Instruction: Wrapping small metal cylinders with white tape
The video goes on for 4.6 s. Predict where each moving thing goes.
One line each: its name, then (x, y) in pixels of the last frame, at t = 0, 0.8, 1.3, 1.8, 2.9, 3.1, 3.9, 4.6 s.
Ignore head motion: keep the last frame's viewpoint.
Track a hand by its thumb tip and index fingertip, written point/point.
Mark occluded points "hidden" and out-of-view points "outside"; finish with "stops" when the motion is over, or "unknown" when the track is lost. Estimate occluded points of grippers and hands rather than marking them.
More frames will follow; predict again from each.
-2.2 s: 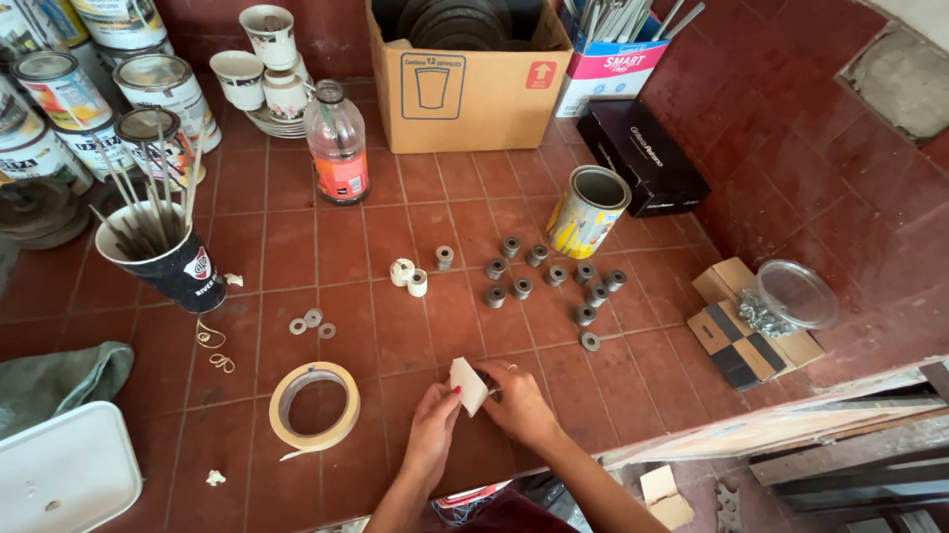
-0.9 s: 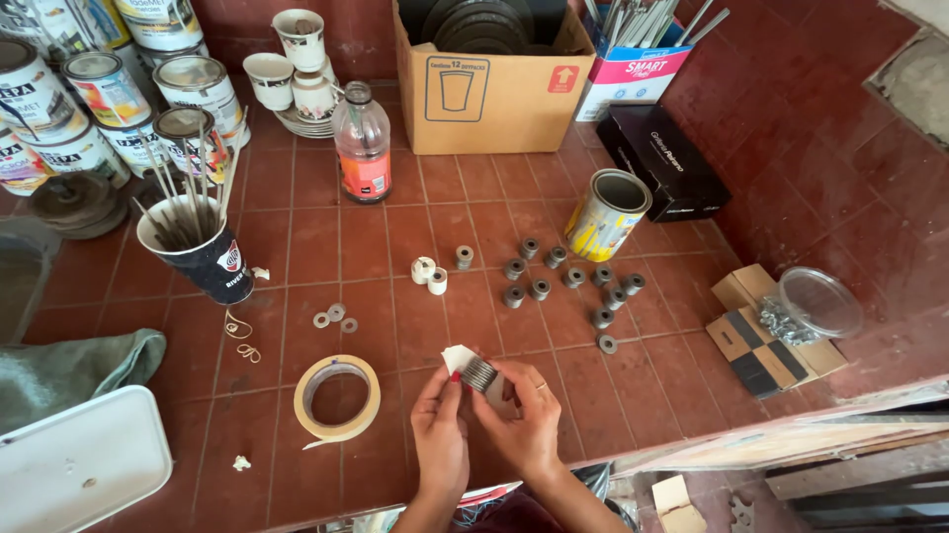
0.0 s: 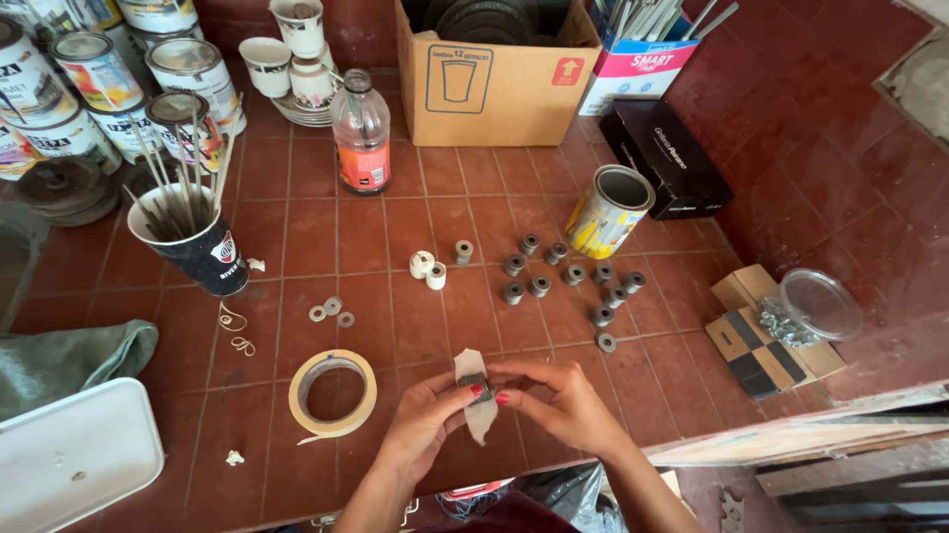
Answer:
metal washer stack cylinder: (476, 389) (494, 400) (493, 402) (498, 402) (503, 413) (505, 411) (495, 409) (492, 410)
strip of white tape: (474, 394) (489, 387) (492, 394) (495, 397) (496, 417) (499, 418) (486, 431) (477, 426)
left hand: (478, 390)/(484, 372) (500, 413)/(505, 372) (501, 421)/(510, 378) (506, 424)/(483, 344) (506, 431)/(506, 376) (508, 430)/(509, 378) (508, 412)/(506, 379) (503, 411)/(507, 381)
right hand: (500, 399)/(488, 368) (487, 419)/(475, 381) (484, 424)/(478, 375) (486, 427)/(509, 333) (486, 439)/(475, 400) (488, 436)/(476, 400) (482, 438)/(470, 382) (480, 429)/(469, 386)

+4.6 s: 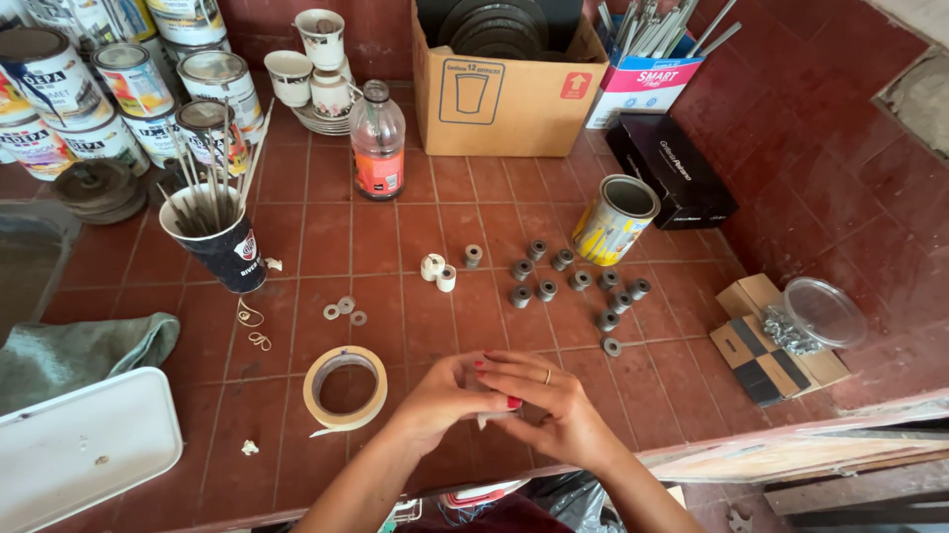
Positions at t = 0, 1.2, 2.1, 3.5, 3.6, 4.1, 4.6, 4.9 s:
metal washer stack cylinder: (501, 403) (506, 404) (468, 406) (436, 382) (431, 375) (469, 381) (525, 358) (510, 389)
strip of white tape: (486, 417) (500, 420) (464, 411) (435, 382) (429, 375) (462, 381) (525, 362) (508, 392)
left hand: (511, 404)/(515, 377) (504, 461)/(488, 324) (484, 418)/(446, 319) (452, 406)/(411, 305) (451, 401)/(421, 305) (456, 378)/(476, 341) (490, 384)/(464, 335) (538, 403)/(511, 360)
right hand: (489, 419)/(480, 377) (502, 422)/(489, 386) (458, 423)/(447, 391) (450, 346)/(437, 314) (475, 342)/(455, 302) (464, 407)/(463, 359) (550, 352)/(510, 350) (531, 388)/(495, 373)

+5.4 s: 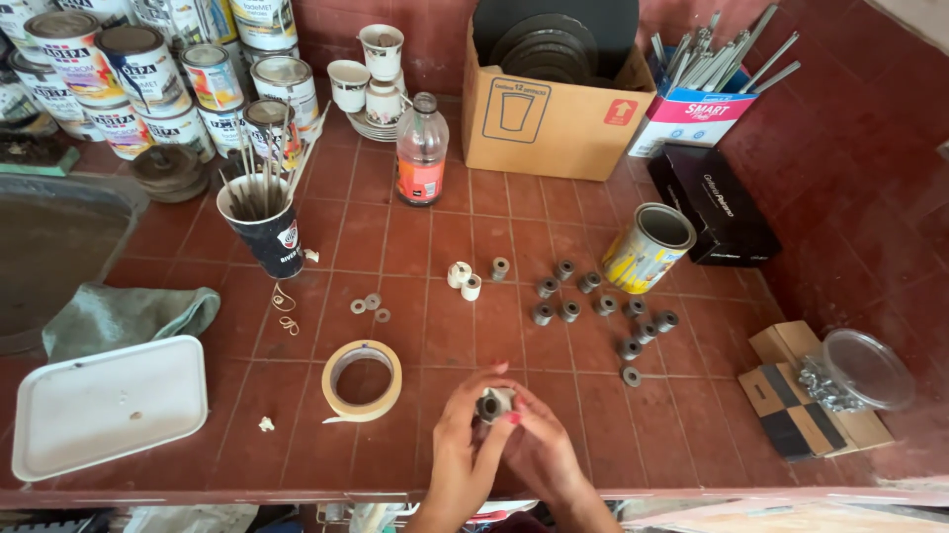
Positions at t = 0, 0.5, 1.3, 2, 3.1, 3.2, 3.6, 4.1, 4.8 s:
masking tape roll: (362, 381) (362, 381) (362, 381) (362, 381) (430, 348) (442, 357) (477, 359) (529, 348) (526, 402)
metal washer stack cylinder: (492, 404) (451, 399) (430, 358) (470, 308) stops
strip of white tape: (498, 401) (441, 397) (419, 357) (468, 312) stops
strip of white tape: hidden hidden hidden hidden hidden hidden (444, 351) (455, 361) (471, 415)
left hand: (510, 411)/(511, 385) (435, 372)/(480, 362) (380, 358)/(383, 321) (330, 429)/(325, 397) (396, 356)/(403, 321) (411, 357)/(415, 329) (423, 342)/(425, 345) (407, 359)/(407, 359) (476, 433)/(473, 392)
right hand: (512, 406)/(491, 386) (430, 419)/(449, 379) (417, 361)/(435, 344) (431, 340)/(458, 317) (410, 384)/(437, 381) (423, 384)/(445, 383) (470, 402)/(467, 351) (507, 381)/(496, 354) (492, 415)/(500, 417)

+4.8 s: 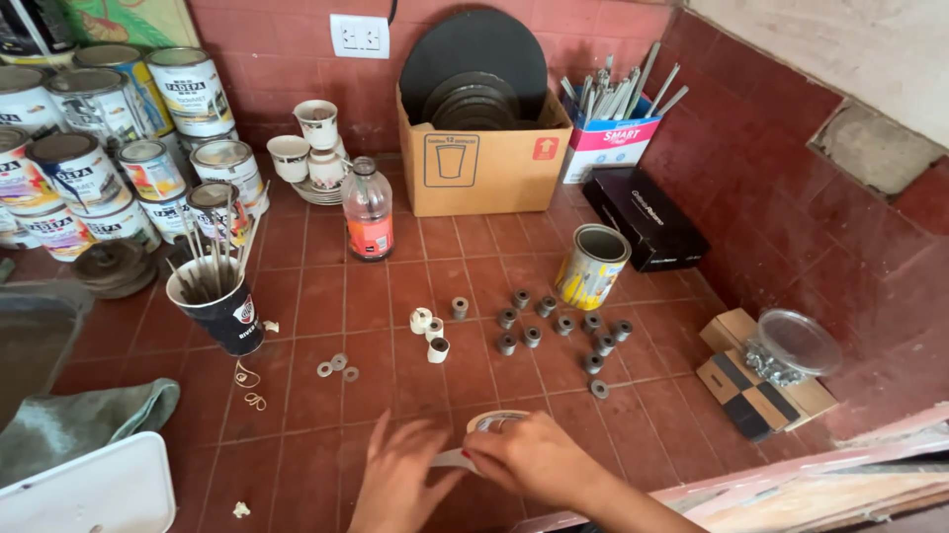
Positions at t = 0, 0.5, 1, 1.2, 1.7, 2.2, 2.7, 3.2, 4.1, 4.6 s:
masking tape roll: (500, 434) (500, 426) (470, 466) (473, 413) (372, 422) stops
strip of white tape: (451, 459) (432, 477) (410, 498) (400, 507) (306, 445) (404, 435) (447, 396) (410, 408) (408, 437) (406, 429)
left hand: (460, 476)/(451, 435) (457, 464)/(441, 477) (454, 481)/(443, 485) (410, 474)/(414, 494) (312, 453)/(331, 390) (399, 481)/(432, 448) (409, 401)/(450, 407) (391, 413)/(407, 395) (392, 439)/(405, 418) (392, 433)/(406, 416)
right hand: (469, 454)/(477, 454) (469, 446)/(472, 451) (457, 453)/(459, 468) (473, 403)/(460, 390) (368, 461)/(355, 414) (424, 434)/(420, 432) (463, 411)/(461, 411) (476, 417)/(471, 401) (457, 314)/(457, 309) (450, 328)/(460, 316)

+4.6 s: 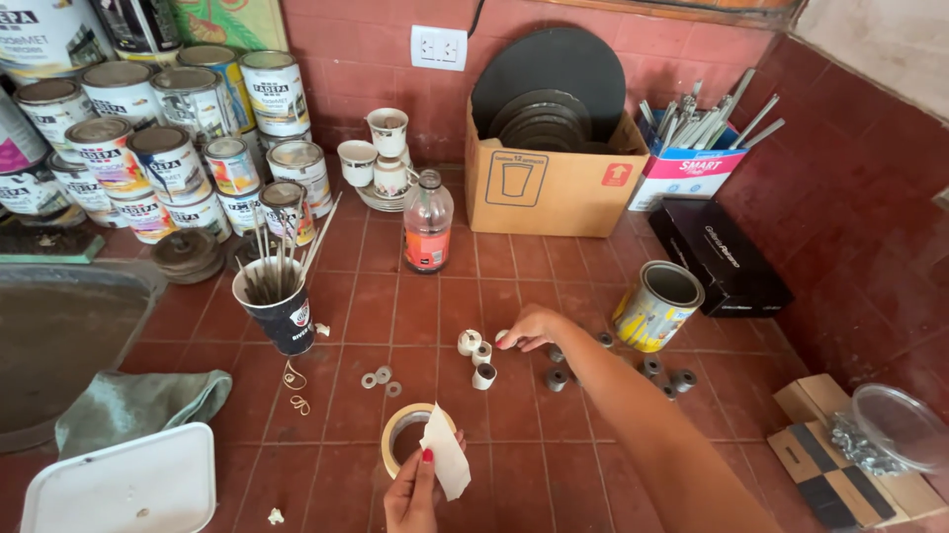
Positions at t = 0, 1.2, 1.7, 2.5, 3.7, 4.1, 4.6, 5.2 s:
metal washer stack cylinder: (506, 339) (517, 442) (525, 425) (505, 444) (523, 469) stops
strip of white tape: (445, 452) (495, 439) (475, 413) (492, 425) (512, 458) (514, 458) stops
left hand: (430, 454)/(445, 437) (481, 437)/(486, 432) (457, 418)/(467, 402) (469, 432)/(492, 416) (525, 488)/(505, 459) (528, 483)/(514, 459) (527, 482)/(508, 455) (496, 487)/(506, 451)
right hand: (497, 349)/(507, 337) (511, 458)/(510, 436) (518, 439)/(536, 414) (501, 457)/(517, 433) (547, 469)/(515, 442) (539, 471)/(514, 459) (538, 470)/(527, 454) (522, 489)/(535, 437)

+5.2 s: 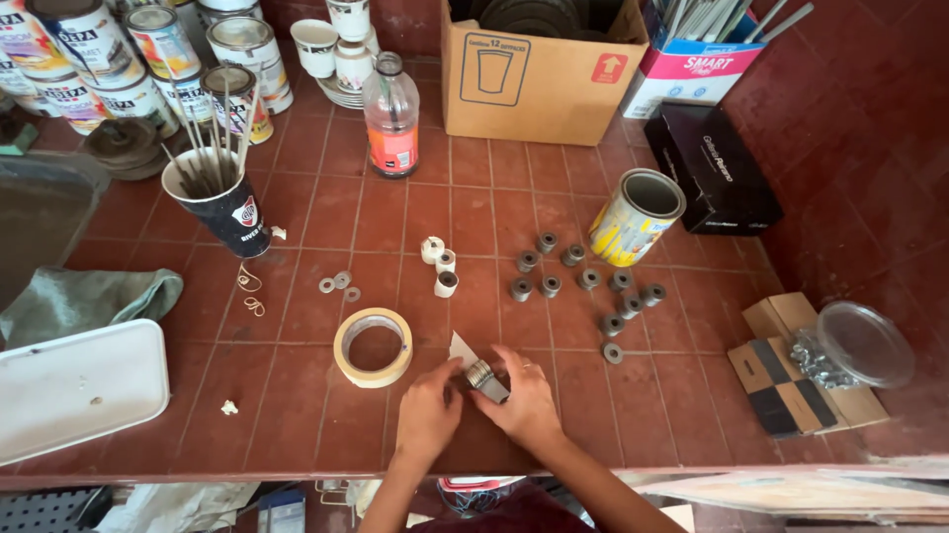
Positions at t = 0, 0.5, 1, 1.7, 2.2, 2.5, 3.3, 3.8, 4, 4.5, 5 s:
strip of white tape: (474, 367) (476, 366) (482, 369) (492, 383) (480, 374) (485, 387) (474, 385) (473, 382) (471, 375) stops
left hand: (450, 392)/(462, 359) (464, 356)/(457, 356) (471, 363)/(459, 341) (465, 399)/(484, 366) (462, 381)/(456, 340) (474, 383)/(485, 369) (468, 370)/(481, 367) (467, 364)/(482, 358) (467, 365)/(480, 359) (475, 391)/(482, 360) (472, 382)/(486, 364)
right hand: (475, 393)/(492, 347) (477, 393)/(494, 340) (478, 395)/(495, 336) (486, 388)/(498, 319) (473, 388)/(478, 347) (479, 393)/(487, 383) (502, 386)/(485, 366) (479, 396)/(484, 376) (486, 388)/(482, 382) (484, 377)/(486, 371) (482, 374)/(483, 371)

